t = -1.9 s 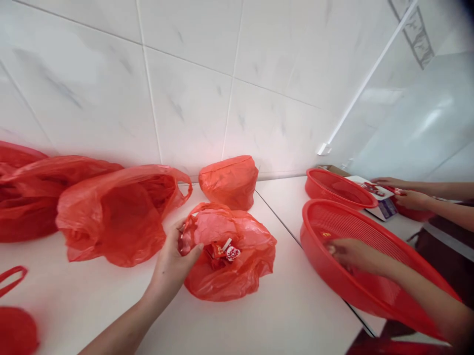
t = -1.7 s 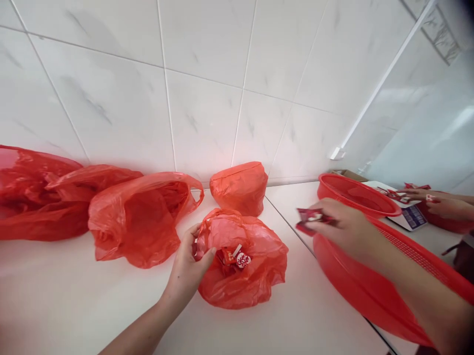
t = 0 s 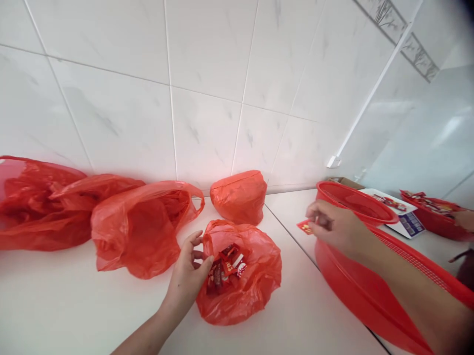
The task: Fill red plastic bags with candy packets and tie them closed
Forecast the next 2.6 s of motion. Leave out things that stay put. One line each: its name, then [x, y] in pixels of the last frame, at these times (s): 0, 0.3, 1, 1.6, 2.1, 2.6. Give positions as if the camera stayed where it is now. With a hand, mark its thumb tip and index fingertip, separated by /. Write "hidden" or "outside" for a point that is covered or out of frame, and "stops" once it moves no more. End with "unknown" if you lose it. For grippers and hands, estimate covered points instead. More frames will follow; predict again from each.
red plastic bag: [239, 273] [238, 279] hidden hidden [268, 271] [255, 270]
left hand: [212, 253]/[202, 234] [206, 250]/[197, 231] [206, 178]/[201, 181] [250, 246]/[257, 227] [231, 223]/[228, 232] [231, 231]/[228, 239]
right hand: [312, 225]/[313, 225] [256, 239]/[254, 238] [321, 201]/[317, 202] [239, 248]/[242, 246] [255, 218]/[234, 228] [241, 228]/[231, 219]

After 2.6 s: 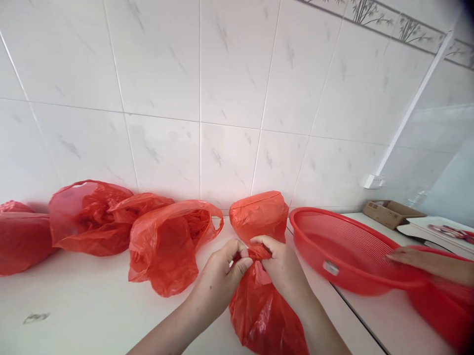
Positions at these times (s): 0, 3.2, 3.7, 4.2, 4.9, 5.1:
red plastic bag: [265, 308] [32, 315] stops
red plastic bag: hidden hidden hidden [259, 274] [277, 285] [289, 287]
red plastic bag stuffed with bags: [172, 245] [172, 237] [183, 232] [173, 234] stops
left hand: [247, 257]/[243, 266] [172, 232]/[178, 224] [174, 226]/[176, 220] [231, 287]/[246, 263] [245, 296]/[262, 281] [235, 284]/[234, 249]

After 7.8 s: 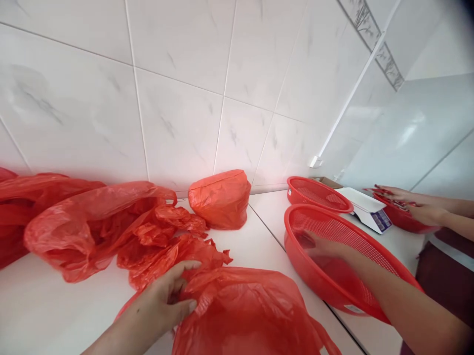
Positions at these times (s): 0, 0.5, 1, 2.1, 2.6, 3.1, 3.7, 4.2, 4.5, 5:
red plastic bag: hidden [245, 304] [244, 307] hidden [234, 307] [234, 310] [234, 316] [236, 314] [234, 313] [207, 322]
handful of red candy packets: hidden hidden [309, 228] [226, 306] stops
red candy packet: hidden hidden hidden hidden hidden [319, 247] [242, 332] [242, 332] [242, 332] hidden

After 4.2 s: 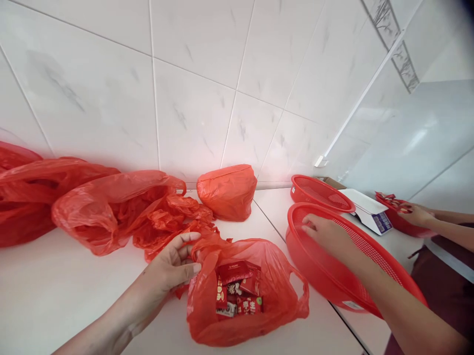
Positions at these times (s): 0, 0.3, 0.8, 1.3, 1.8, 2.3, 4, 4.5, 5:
red plastic bag: [244, 291] [243, 290] [226, 285] [240, 275] [221, 257] [224, 267] [247, 261] [142, 289] outside
left hand: [206, 260]/[200, 238] [201, 261]/[199, 237] [199, 211]/[197, 195] [186, 204]/[181, 182] [193, 214]/[193, 207] [225, 240]/[230, 233] [256, 289]/[249, 232] unknown
right hand: [306, 227]/[312, 237] [292, 284]/[307, 293] [316, 254]/[311, 251] [318, 244]/[316, 245] [270, 196]/[246, 200] [216, 230]/[224, 230] [245, 200]/[242, 198] [226, 217]/[225, 213] [208, 248]/[199, 240]

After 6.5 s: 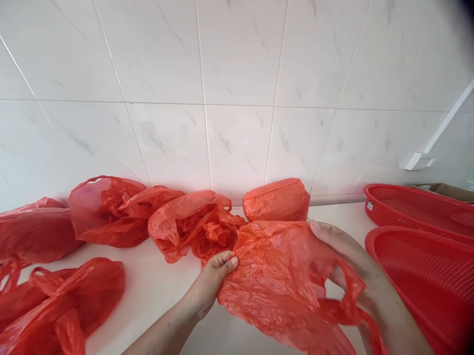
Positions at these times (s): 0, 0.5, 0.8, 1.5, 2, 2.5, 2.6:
red plastic bag: [285, 281] [261, 258] [274, 253] [248, 253] [247, 257] [264, 250] [268, 246]
left hand: [240, 257]/[242, 268] [231, 252]/[237, 266] [240, 263]/[232, 250] [204, 231]/[209, 229] [213, 256]/[221, 254] [187, 233]/[195, 236] [197, 240]/[210, 236]
right hand: [312, 217]/[303, 238] [269, 267]/[272, 262] [272, 251]/[284, 259] [285, 262]/[288, 260] [306, 215]/[302, 215] [335, 224]/[335, 235] [333, 218]/[331, 221]

